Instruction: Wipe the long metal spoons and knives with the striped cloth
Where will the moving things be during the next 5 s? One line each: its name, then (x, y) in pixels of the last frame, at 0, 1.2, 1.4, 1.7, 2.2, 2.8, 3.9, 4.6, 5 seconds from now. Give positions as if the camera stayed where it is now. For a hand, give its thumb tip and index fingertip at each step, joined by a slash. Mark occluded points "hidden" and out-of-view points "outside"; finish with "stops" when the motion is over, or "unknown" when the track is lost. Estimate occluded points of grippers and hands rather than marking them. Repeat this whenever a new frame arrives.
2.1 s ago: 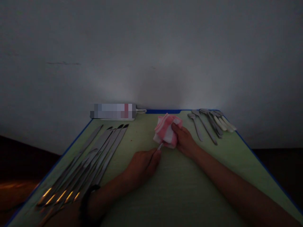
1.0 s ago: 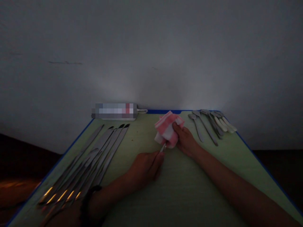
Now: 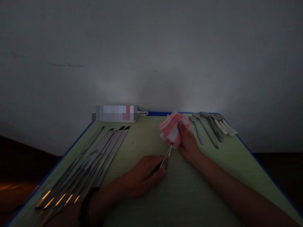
pink and white striped cloth: (173, 129) (168, 133) (164, 134) (163, 133) (179, 128) (172, 130) (173, 131) (161, 142) (160, 142)
long metal spoon: (169, 150) (164, 151) (163, 150) (165, 135) (166, 140) (167, 149) (171, 151) (167, 140) (165, 138)
left hand: (167, 169)/(163, 180) (166, 158)/(166, 169) (165, 156)/(164, 167) (160, 148)/(159, 159) (162, 152)/(164, 161) (166, 160)/(163, 169) (169, 171)/(166, 175) (158, 162)/(159, 173) (159, 155)/(159, 170)
right hand: (182, 123)/(174, 123) (173, 132)/(169, 131) (170, 135)/(165, 135) (173, 134)/(170, 131) (185, 124)/(182, 122) (178, 128)/(176, 126) (180, 126)/(173, 133) (165, 140)/(163, 148) (164, 140)/(162, 149)

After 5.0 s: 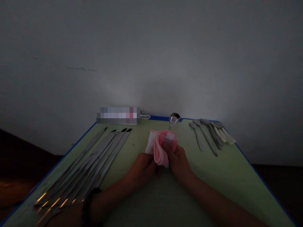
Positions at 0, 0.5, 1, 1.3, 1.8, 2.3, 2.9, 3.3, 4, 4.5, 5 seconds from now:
pink and white striped cloth: (161, 146) (169, 138) (172, 141) (174, 142) (169, 140) (175, 135) (169, 139) (176, 134) (171, 136) (177, 137) (174, 139)
long metal spoon: (166, 143) (168, 158) (163, 154) (163, 154) (164, 153) (165, 153) (164, 152) (165, 150) (165, 153) (167, 147) (179, 137)
left hand: (159, 159)/(159, 174) (168, 182)/(157, 194) (162, 158)/(166, 168) (163, 159)/(165, 170) (165, 156)/(166, 170) (166, 157)/(165, 170) (165, 152)/(163, 166) (165, 156)/(163, 168) (164, 161)/(164, 170) (162, 151)/(159, 166) (156, 146)/(155, 154)
right hand: (165, 144)/(163, 153) (175, 134)/(169, 137) (171, 141)/(172, 137) (174, 137)/(173, 138) (176, 136)/(169, 146) (179, 131)/(175, 128) (174, 136)/(168, 144) (180, 131)/(176, 131) (178, 132)/(174, 137) (184, 132)/(175, 138) (176, 136)/(176, 146)

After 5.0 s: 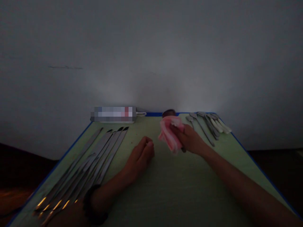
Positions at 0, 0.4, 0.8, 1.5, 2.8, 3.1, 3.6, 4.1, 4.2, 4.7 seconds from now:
pink and white striped cloth: (170, 133) (170, 163) (182, 155) (183, 152) (191, 134) (173, 149) (172, 146) stops
long metal spoon: (175, 131) (165, 152) (167, 148) (164, 146) (162, 132) (161, 129) (175, 139) (200, 118) (199, 114) (195, 127)
left hand: (152, 142)/(152, 150) (160, 150)/(158, 165) (155, 144)/(158, 160) (152, 141)/(152, 155) unknown
right hand: (171, 131)/(172, 140) (174, 154)/(174, 155) (183, 149)/(184, 152) (183, 146)/(183, 149) (188, 130)/(196, 137) (180, 142)/(181, 139) (181, 138)/(179, 141) (199, 121)/(200, 123) (200, 119)/(201, 120) (194, 131)/(196, 130)

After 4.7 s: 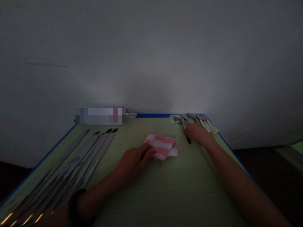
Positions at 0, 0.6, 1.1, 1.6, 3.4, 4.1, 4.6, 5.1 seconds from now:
pink and white striped cloth: (161, 146) (161, 146) (161, 146) (161, 146) (138, 143) stops
long metal table knife: (55, 168) (55, 168) (55, 168) (55, 168) (47, 170) (52, 170) (51, 169) (46, 169)
left hand: (153, 151)/(154, 155) (153, 151)/(154, 156) (154, 153)/(154, 155) (154, 154)/(153, 157) (73, 155)/(63, 157) (82, 159)/(71, 164) (82, 159)/(72, 163) (78, 154)/(75, 157)
right hand: (185, 132)/(187, 131) (188, 132)/(188, 134) (187, 133)/(188, 132) (188, 130)/(187, 130) (145, 138)/(145, 136) stops

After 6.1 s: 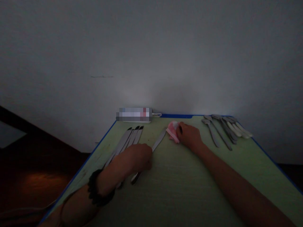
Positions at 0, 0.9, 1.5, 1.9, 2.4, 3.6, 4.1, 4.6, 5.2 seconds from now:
pink and white striped cloth: (173, 132) (192, 127) (183, 128) (187, 129) (187, 138) hidden hidden hidden (179, 140)
long metal table knife: (151, 153) (166, 144) (178, 136) (177, 138) (181, 138) (184, 141) (182, 143) (179, 142) (182, 153)
left hand: (147, 165)/(146, 160) (169, 146)/(167, 152) (176, 150)/(175, 138) (178, 157)/(186, 153) (178, 160)/(185, 158) (178, 155)/(185, 152) (179, 158)/(182, 156) (177, 156)/(179, 153) (182, 168)/(187, 172)
right hand: (178, 127)/(180, 130) (200, 126)/(196, 124) (199, 125)/(192, 122) (204, 122)/(194, 121) (191, 131)/(187, 132) unknown

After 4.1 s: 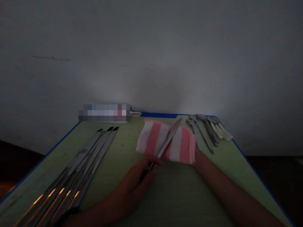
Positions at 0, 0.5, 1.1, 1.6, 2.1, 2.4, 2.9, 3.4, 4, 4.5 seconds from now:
pink and white striped cloth: hidden hidden (157, 148) (185, 135) (171, 141) (159, 148) (165, 145) (163, 134) (161, 138) (163, 133)
long metal table knife: (162, 151) (159, 149) (161, 162) (174, 164) (168, 163) (164, 163) (166, 157) (164, 156) (165, 157) (163, 154)
left hand: (156, 171)/(161, 167) (154, 168)/(158, 163) (160, 182)/(165, 186) (161, 223)/(166, 215) (161, 196)/(170, 189) (158, 191)/(169, 185) (159, 186)/(169, 179) (157, 183)/(167, 182) (158, 185)/(167, 185) (156, 178)/(165, 176)

